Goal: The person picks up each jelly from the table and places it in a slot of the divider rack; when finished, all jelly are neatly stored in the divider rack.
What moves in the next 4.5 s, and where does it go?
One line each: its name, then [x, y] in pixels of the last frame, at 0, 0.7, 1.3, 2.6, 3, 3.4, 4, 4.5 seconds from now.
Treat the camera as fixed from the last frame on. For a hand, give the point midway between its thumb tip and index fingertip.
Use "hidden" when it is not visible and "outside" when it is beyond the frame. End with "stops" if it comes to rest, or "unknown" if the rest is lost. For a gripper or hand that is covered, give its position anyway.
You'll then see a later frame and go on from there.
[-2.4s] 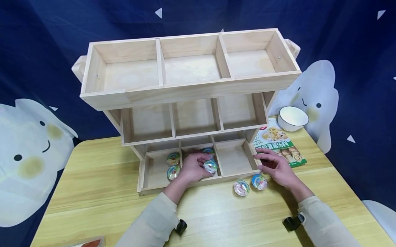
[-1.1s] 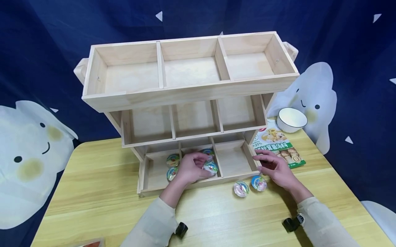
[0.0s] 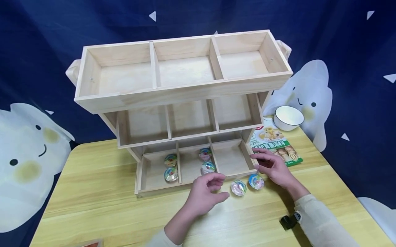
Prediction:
small pink jelly cup with colorful foil lid: [238, 188] [238, 188] [239, 188] [240, 190] [239, 181] [239, 166] [237, 150] [239, 147]
left hand: [227, 188] [237, 194] [239, 191] [241, 194] [239, 185] [240, 170] [238, 153] [240, 150]

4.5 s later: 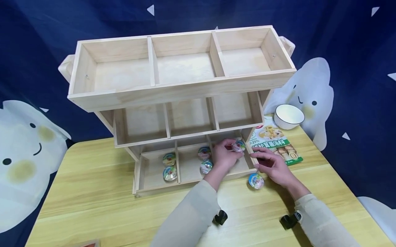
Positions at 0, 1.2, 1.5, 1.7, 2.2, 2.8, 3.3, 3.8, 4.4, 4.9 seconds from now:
left hand: [240, 149] [240, 152] [240, 151] [241, 150] [241, 147] [249, 165] [255, 186] [259, 185] stops

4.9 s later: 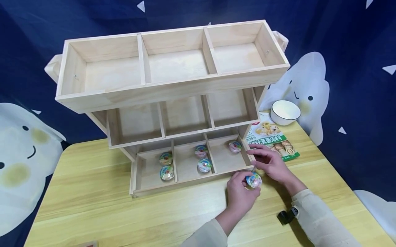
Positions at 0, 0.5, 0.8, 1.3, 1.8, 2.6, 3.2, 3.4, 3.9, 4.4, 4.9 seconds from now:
small jelly cup with blue and pink lid: [253, 180] [248, 182] [243, 180] [234, 163] [237, 154] stops
left hand: [257, 183] [251, 186] [246, 184] [237, 167] [239, 156] stops

